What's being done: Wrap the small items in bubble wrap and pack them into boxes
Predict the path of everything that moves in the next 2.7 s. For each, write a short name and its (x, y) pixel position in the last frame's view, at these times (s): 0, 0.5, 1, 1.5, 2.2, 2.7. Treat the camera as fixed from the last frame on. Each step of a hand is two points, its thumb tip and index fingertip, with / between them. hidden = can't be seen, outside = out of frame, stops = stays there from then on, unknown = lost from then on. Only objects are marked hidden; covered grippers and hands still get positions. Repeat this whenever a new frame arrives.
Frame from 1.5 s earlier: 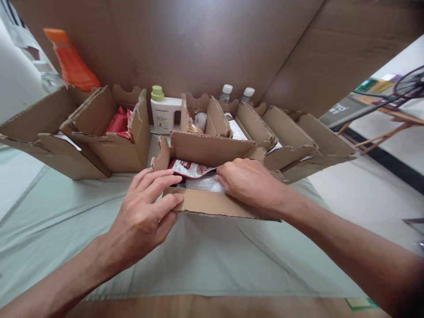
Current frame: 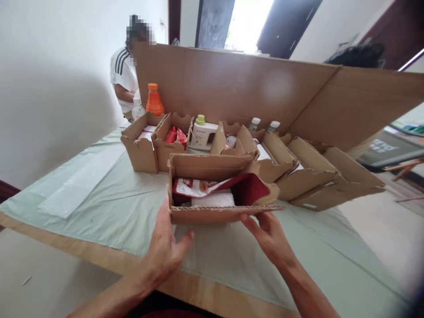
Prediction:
cardboard box with maroon and white pouch: (219, 190) (182, 184) (188, 176) (200, 166) (203, 148) (203, 148)
left hand: (185, 226)/(173, 197) (180, 247)/(164, 216) (195, 244)/(184, 213) (203, 228)/(200, 200) (201, 243)/(208, 224) (183, 262)/(189, 246)
right hand: (236, 209)/(234, 204) (212, 178)/(218, 162) (213, 178)/(215, 162) (217, 182)/(213, 177) (216, 181)/(212, 181) (177, 149)/(172, 145)

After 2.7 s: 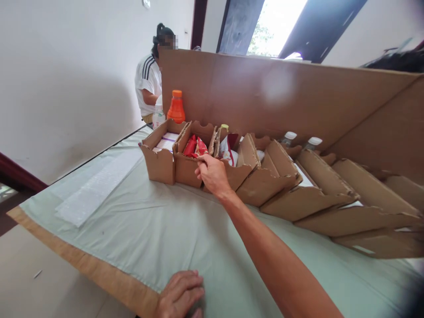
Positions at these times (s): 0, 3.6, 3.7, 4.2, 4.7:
cardboard box with red snack packets: (194, 157) (269, 210) stops
bubble wrap piece: hidden outside outside (176, 289) (181, 259)
left hand: (197, 308)/(206, 289) outside outside outside (136, 308)/(142, 306)
right hand: (199, 164)/(193, 159) (182, 255)/(181, 227) (188, 239)/(183, 221) (202, 259)/(194, 239) (187, 304)/(178, 302)

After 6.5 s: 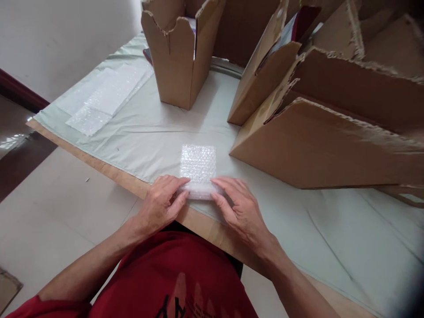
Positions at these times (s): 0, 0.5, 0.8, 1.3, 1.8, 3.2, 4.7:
cardboard box with red snack packets: (331, 131) (331, 131) (331, 131) (331, 131) (362, 144) (246, 180) (229, 117)
bubble wrap piece: (198, 175) (200, 162) (201, 193) (246, 209) outside (323, 183) (323, 183)
left hand: (186, 190)/(191, 182) (183, 190)/(181, 177) (207, 198)/(207, 184) (239, 206)/(232, 189) (318, 144)/(379, 125) (186, 198)/(181, 192) (198, 156)/(199, 137)
right hand: (214, 194)/(210, 185) (214, 178)/(207, 170) (218, 203)/(215, 195) (271, 227)/(269, 211) outside (321, 233)/(310, 217) (238, 166)/(232, 160)

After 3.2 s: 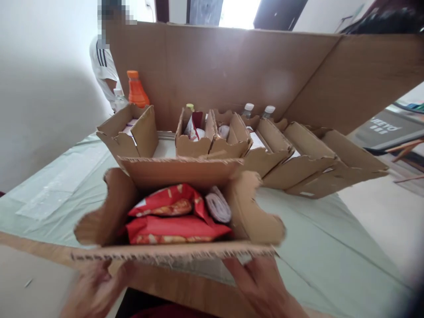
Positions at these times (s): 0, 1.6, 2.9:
cardboard box with red snack packets: (182, 216) (166, 172) (160, 134)
left hand: (134, 250)/(131, 246) (148, 207)/(148, 192) (118, 143)/(119, 141)
right hand: (223, 241)/(222, 231) (181, 206)/(177, 202) (178, 208)/(171, 206)

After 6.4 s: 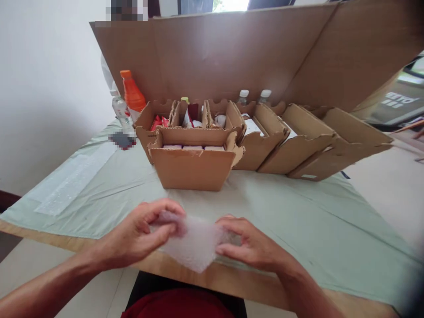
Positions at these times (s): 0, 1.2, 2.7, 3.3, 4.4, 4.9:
bubble wrap sheet: (193, 240) (191, 210) (200, 218) (201, 227) (197, 145) (196, 144)
left hand: (176, 227)/(186, 220) (178, 230)/(182, 212) (178, 219)/(183, 201) (172, 210)/(170, 199) (166, 148)/(166, 153) unknown
right hand: (215, 250)/(208, 238) (224, 228)/(213, 221) (221, 208)/(219, 204) (232, 217)/(234, 200) (229, 144)/(219, 150) unknown

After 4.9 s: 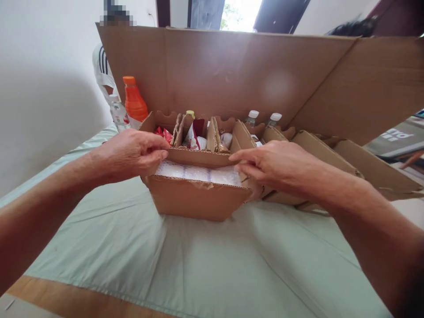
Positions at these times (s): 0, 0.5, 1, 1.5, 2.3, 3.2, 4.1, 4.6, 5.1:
cardboard box with white and purple packs: (197, 187) (197, 187) (197, 188) (160, 251) (13, 211) (152, 184) stops
cardboard box with small white label: (368, 172) (368, 172) (368, 172) (368, 172) (368, 172) (368, 172) (368, 172) (367, 183) (366, 193)

